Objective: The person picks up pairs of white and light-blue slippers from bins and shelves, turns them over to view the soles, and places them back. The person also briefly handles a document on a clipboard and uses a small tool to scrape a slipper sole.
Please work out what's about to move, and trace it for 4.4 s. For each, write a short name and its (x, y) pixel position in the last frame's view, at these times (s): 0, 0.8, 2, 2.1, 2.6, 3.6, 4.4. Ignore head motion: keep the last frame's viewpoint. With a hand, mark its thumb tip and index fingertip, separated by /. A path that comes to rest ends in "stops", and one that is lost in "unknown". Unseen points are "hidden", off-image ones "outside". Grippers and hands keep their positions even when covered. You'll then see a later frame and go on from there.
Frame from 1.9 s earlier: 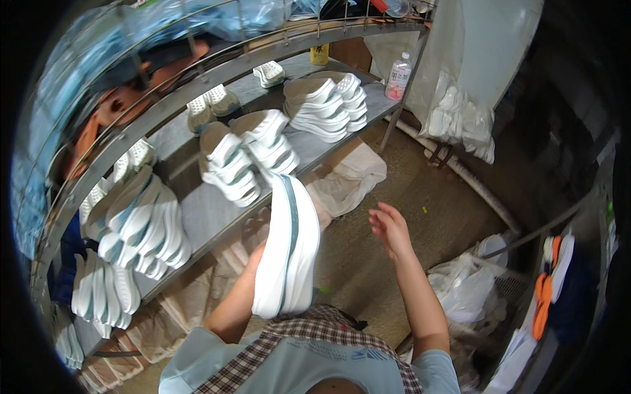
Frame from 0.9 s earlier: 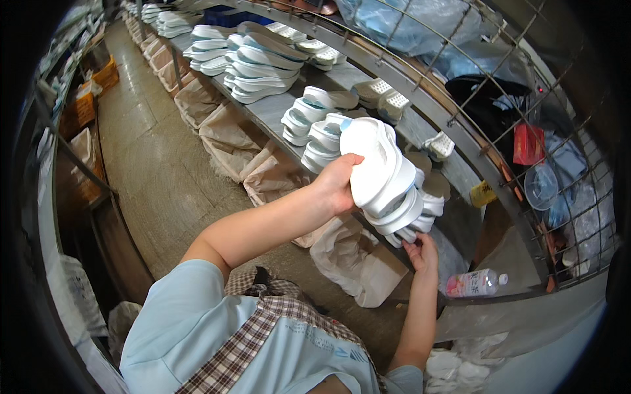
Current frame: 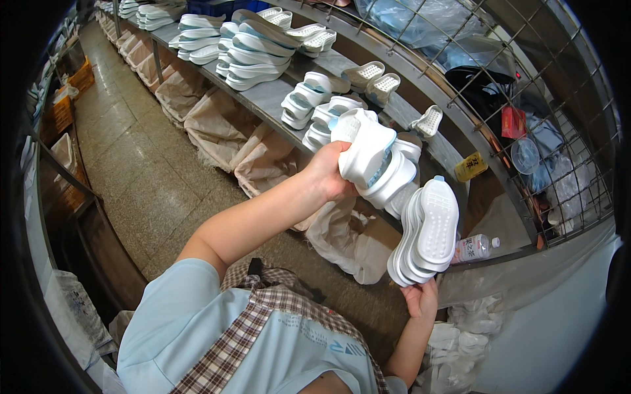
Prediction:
stack of white and light-blue soles: (373, 158) (249, 203) (152, 241) (152, 239) (138, 242) hidden (171, 242)
stack of white and light-blue soles: (426, 231) (294, 226) (198, 187) (192, 193) (189, 211) (193, 221) (202, 224)
left hand: (354, 142)/(375, 139) (235, 180)/(260, 191) (145, 213)/(169, 200) (142, 216)/(166, 202) (125, 242)/(149, 220) unknown
right hand: (420, 275)/(421, 260) (298, 272)/(321, 245) (252, 227)/(226, 197) (232, 230)/(220, 199) (226, 227)/(202, 219) (230, 223)/(203, 224) (230, 220)/(208, 215)

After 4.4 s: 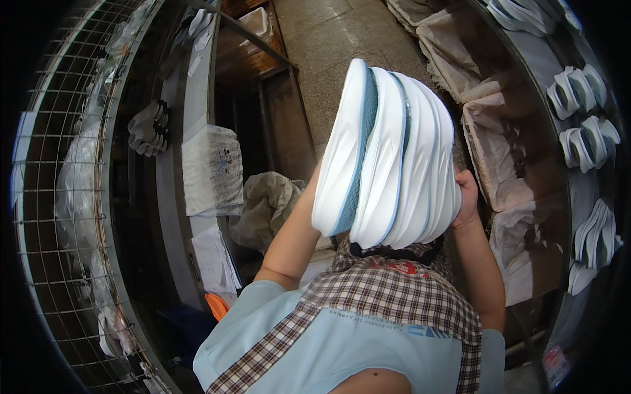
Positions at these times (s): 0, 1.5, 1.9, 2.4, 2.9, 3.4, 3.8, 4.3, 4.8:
stack of white and light-blue soles: (375, 158) (339, 158) (254, 106) (238, 50) (269, 18) outside outside outside outside
stack of white and light-blue soles: (429, 165) (388, 149) hidden hidden hidden hidden hidden hidden hidden
right hand: (456, 175)/(434, 152) (418, 154)/(395, 135) (281, 67)/(280, 82) (253, 23)/(253, 38) outside/(293, 7) outside outside outside outside

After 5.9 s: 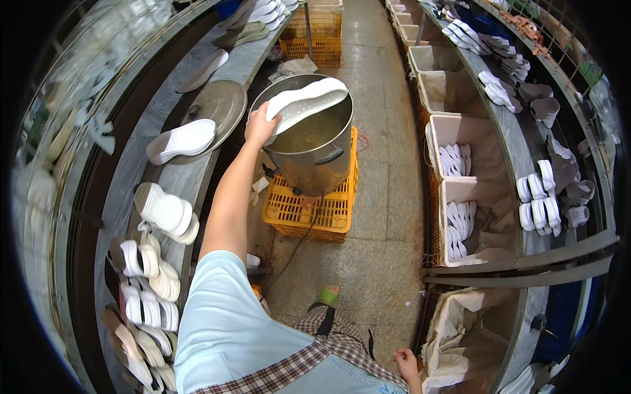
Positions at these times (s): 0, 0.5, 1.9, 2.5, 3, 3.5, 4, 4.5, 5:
stack of white and light-blue soles: (304, 103) (304, 126) (439, 167) outside hidden hidden hidden hidden hidden
left hand: (280, 117)/(269, 102) (282, 129)/(291, 118) (405, 181)/(403, 185) outside unknown
right hand: (395, 354)/(397, 354) (396, 356)/(397, 357) (358, 381)/(360, 380) outside outside outside outside outside unknown

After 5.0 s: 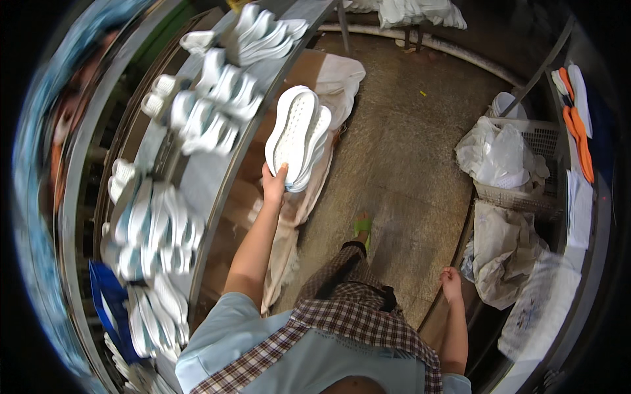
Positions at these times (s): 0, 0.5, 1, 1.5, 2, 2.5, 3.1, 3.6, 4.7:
stack of white and light-blue soles: (297, 136) (319, 90) (324, 105) (330, 112) (337, 109) (326, 109) (335, 112) (329, 112) (329, 112)
left hand: (285, 167)/(276, 161) (305, 101)/(296, 97) (308, 116)/(304, 109) (325, 117)/(314, 115) (330, 107)/(328, 98) (344, 108)/(342, 101) (332, 108)/(316, 106) (325, 142)/(319, 140) (184, 62)/(181, 69)
right hand: (444, 275)/(443, 276) (445, 238)/(444, 241) (456, 207)/(457, 207) (427, 191)/(427, 195) (423, 187)/(422, 190) (425, 185)/(425, 189) (417, 186)/(418, 189) (420, 179)/(420, 182) (402, 117)/(403, 119)

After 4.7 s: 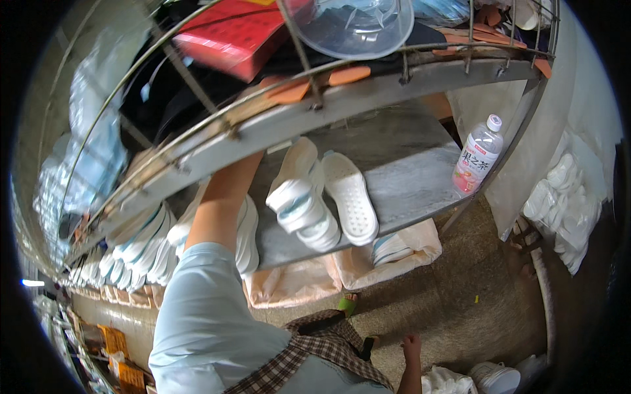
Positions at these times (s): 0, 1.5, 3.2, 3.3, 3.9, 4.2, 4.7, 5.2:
pair of white and light-blue soles: hidden (415, 360) (414, 364) (415, 365) (415, 362) (413, 360) (409, 358) (407, 347)
left hand: (273, 121)/(269, 122) (421, 361)/(425, 329) (397, 370)/(419, 325) (397, 370)/(419, 325) (389, 364)/(412, 337) (389, 359)/(408, 344) (395, 357)/(412, 343) (389, 364)/(409, 320)
right hand: (406, 338)/(406, 337) (454, 367)/(424, 342) outside/(434, 354) outside/(434, 355) outside/(437, 352) outside/(433, 354) outside/(436, 358) (427, 374)/(428, 369)

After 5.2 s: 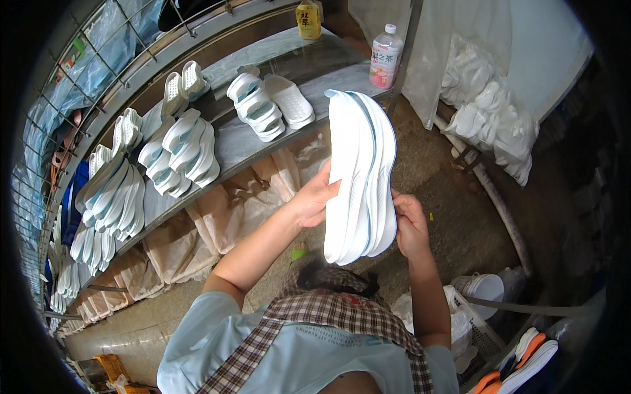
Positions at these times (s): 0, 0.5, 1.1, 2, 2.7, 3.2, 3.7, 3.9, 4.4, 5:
pair of white and light-blue soles: (360, 177) (357, 175) (318, 170) (332, 171) (342, 182) (343, 191) (364, 211) stops
left hand: (347, 181)/(354, 157) (345, 182)/(347, 151) (310, 155)/(352, 154) (332, 159)/(363, 164) (358, 176)/(385, 184) (349, 186)/(368, 173) (357, 214)/(338, 157) (357, 211)/(337, 157) (355, 206)/(337, 156) (348, 192)/(337, 156)
right hand: (393, 216)/(390, 201) (378, 230)/(388, 203) (453, 215)/(433, 192) (409, 241)/(400, 195) (402, 237)/(367, 193) (368, 226)/(374, 199) (357, 245)/(391, 186) unknown

